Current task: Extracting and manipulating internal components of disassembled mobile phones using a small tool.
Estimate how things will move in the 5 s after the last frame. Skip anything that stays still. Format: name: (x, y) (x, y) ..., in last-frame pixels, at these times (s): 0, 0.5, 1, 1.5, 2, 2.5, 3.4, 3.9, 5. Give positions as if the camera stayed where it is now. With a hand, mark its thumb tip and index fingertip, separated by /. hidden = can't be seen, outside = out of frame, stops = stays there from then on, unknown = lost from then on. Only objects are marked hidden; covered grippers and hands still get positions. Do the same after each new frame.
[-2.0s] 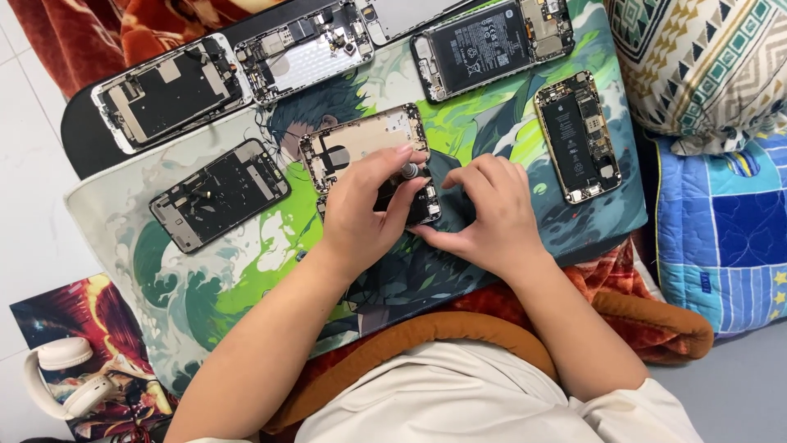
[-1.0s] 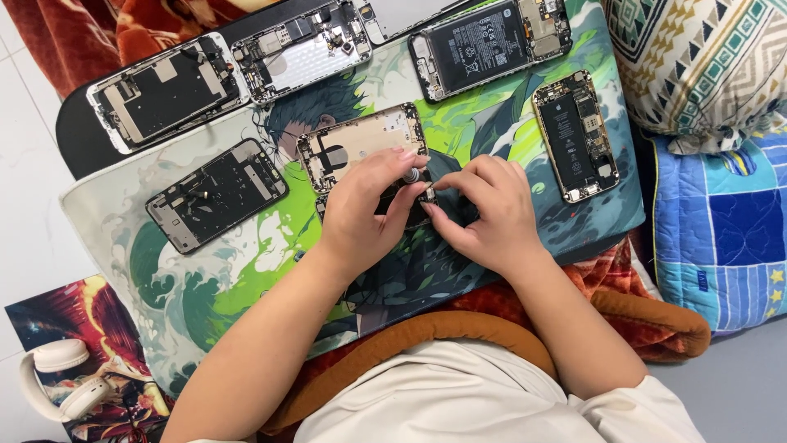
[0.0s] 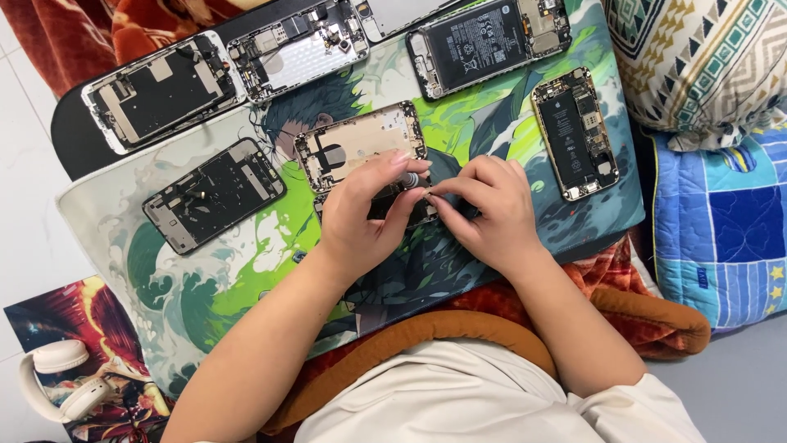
small grey precision screwdriver: (411, 181) (409, 178) (410, 174) (414, 178) (438, 203) (437, 200) (431, 194) (431, 196) (350, 144)
left hand: (419, 185)/(406, 153) (419, 181)/(409, 151) (419, 178)/(409, 146) (427, 182)/(423, 152) (432, 227)/(458, 208) (425, 228)/(456, 204) (419, 223)/(448, 196) (420, 223)/(447, 199) (361, 155)/(330, 112)
right hand: (433, 192)/(433, 190) (419, 211)/(439, 178) (412, 226)/(441, 186) (411, 226)/(439, 185) (448, 233)/(434, 190) (458, 231)/(445, 180) (458, 224)/(446, 185) (455, 227)/(431, 185) (471, 188)/(450, 186)

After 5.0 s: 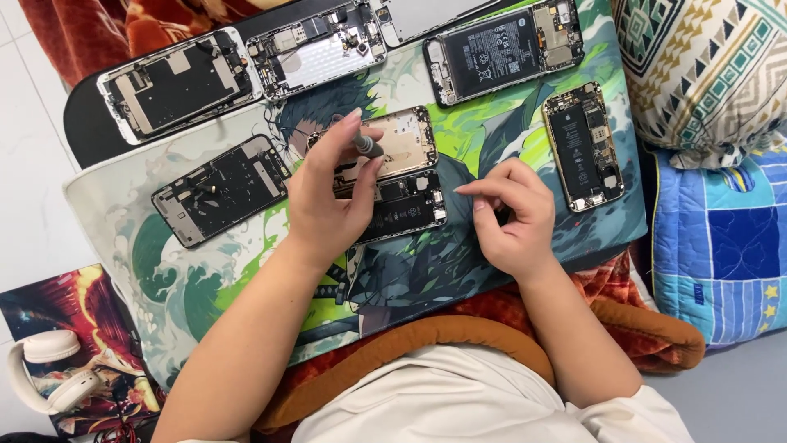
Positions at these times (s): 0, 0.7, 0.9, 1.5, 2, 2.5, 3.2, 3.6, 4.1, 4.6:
small grey precision screwdriver: (365, 144) (368, 140) (364, 142) (354, 143) stops
left hand: (374, 155)/(350, 111) (376, 153)/(357, 105) (372, 153)/(347, 105) (366, 154)/(331, 110) (364, 155)/(323, 110) stops
right hand: (478, 195)/(458, 191) (470, 197)/(452, 193) (465, 197)/(452, 189) (389, 164)/(390, 152) (388, 161)/(390, 158) (390, 162)/(388, 162) (392, 163)/(390, 160) (389, 165)/(388, 158) (390, 167)/(391, 164) (391, 167)/(393, 166)

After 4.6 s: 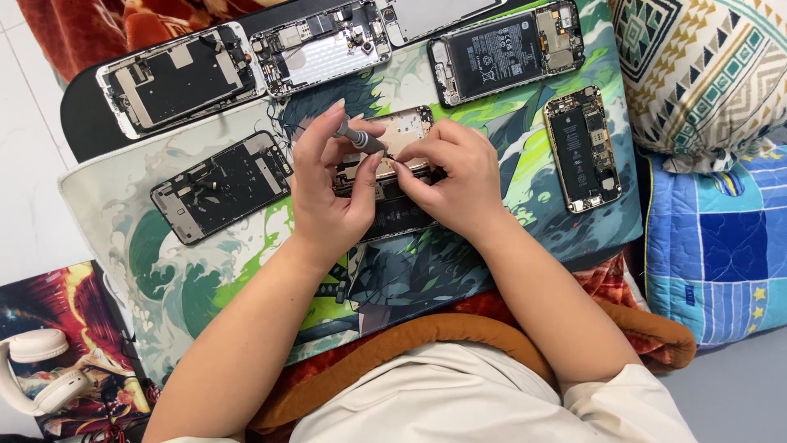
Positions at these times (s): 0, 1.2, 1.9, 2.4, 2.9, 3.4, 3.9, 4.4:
small grey precision screwdriver: (359, 138) (436, 196) (442, 195) (442, 194) (455, 210) (455, 207) (455, 207) (458, 214)
left hand: (375, 154)/(333, 104) (440, 200)/(445, 175) (440, 198)/(452, 172) (441, 199)/(457, 173) (435, 222)/(483, 219) (429, 221)/(484, 215) (436, 229)/(471, 210) (454, 230)/(480, 217)
right hand: (398, 164)/(401, 163) (431, 228)/(457, 189) (426, 225)/(452, 184) (428, 224)/(454, 183) (441, 242)/(438, 200) (480, 223)/(458, 205) (478, 232)/(445, 199) (495, 222)/(471, 207)

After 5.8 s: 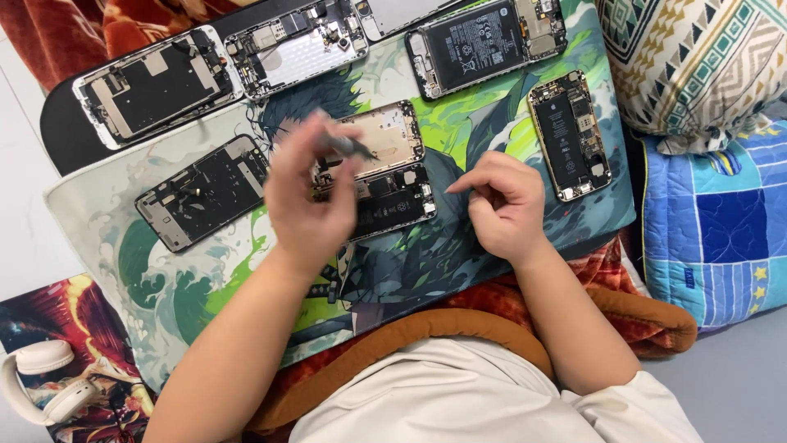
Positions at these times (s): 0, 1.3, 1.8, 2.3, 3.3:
small grey precision screwdriver: (348, 146) (391, 167) (401, 195) (400, 191) (397, 187)
left hand: (358, 158)/(319, 114) (403, 182)/(366, 127) (411, 200)/(385, 173) (409, 197)/(384, 167) (406, 196)/(375, 160)
right hand: (473, 192)/(448, 191) (427, 198)/(427, 196) stops

